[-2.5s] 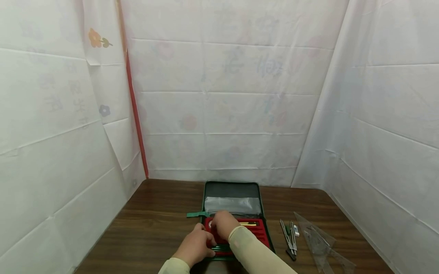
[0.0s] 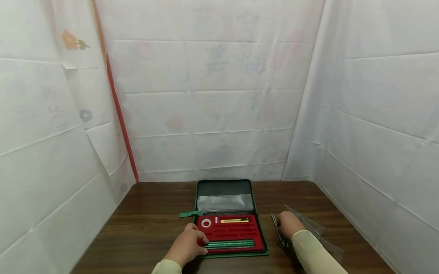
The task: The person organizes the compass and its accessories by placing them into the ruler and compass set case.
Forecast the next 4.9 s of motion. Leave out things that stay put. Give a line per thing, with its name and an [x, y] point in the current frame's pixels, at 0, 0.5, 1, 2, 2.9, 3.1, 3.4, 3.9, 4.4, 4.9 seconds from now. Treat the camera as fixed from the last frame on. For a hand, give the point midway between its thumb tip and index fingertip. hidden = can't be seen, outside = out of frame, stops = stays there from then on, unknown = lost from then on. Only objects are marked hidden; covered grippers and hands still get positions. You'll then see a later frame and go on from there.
small dark rectangular box: [281, 244] [281, 244] [281, 244] [264, 231] hidden hidden hidden hidden [219, 236] [221, 236]
right hand: [275, 229] [275, 230] [276, 230] [256, 235] [215, 240] [214, 240] [215, 244] [215, 245] [216, 246] [220, 249]

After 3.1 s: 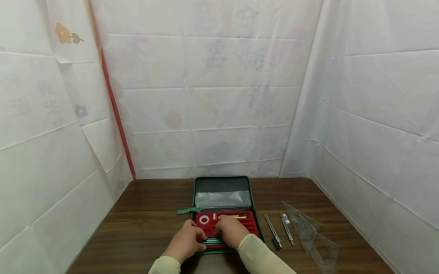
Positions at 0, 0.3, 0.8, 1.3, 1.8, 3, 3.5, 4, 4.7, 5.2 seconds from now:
white eraser with label: [286, 218] [286, 218] [286, 218] [286, 218] [286, 218] hidden hidden [274, 216] [241, 221] [212, 230]
right hand: [212, 237] [213, 240] [213, 242] [214, 242] [218, 245] [282, 216] [280, 219] [269, 219] [236, 223] [207, 233]

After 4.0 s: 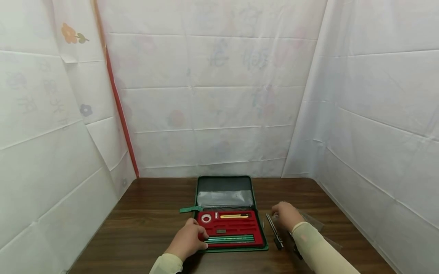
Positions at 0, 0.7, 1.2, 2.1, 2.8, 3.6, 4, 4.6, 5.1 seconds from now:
white eraser with label: [276, 215] [243, 220] [214, 229] hidden [207, 231] stops
small dark rectangular box: [278, 244] [278, 244] [278, 244] [278, 244] [278, 244] [274, 243] [268, 236] hidden hidden
right hand: [271, 219] [238, 222] [209, 232] [201, 238] [211, 233] [270, 247] [264, 240] [235, 234] [226, 234]

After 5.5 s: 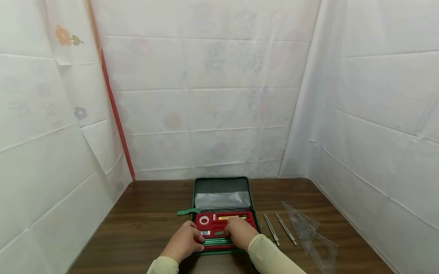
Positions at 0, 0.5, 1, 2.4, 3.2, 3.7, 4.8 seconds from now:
silver metal compass: [271, 229] [271, 229] [271, 229] [270, 227] [246, 227] [237, 227] [230, 228]
right hand: [223, 238] [222, 240] [222, 246] [272, 237] [256, 229] [244, 228] [235, 232]

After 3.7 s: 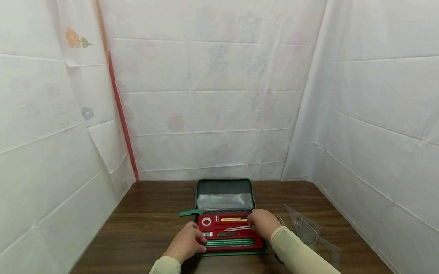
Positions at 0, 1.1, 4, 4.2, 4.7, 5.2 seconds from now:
silver metal compass: [287, 228] [287, 228] hidden [282, 228] [266, 216] [249, 225]
right hand: [246, 230] [237, 233] unknown

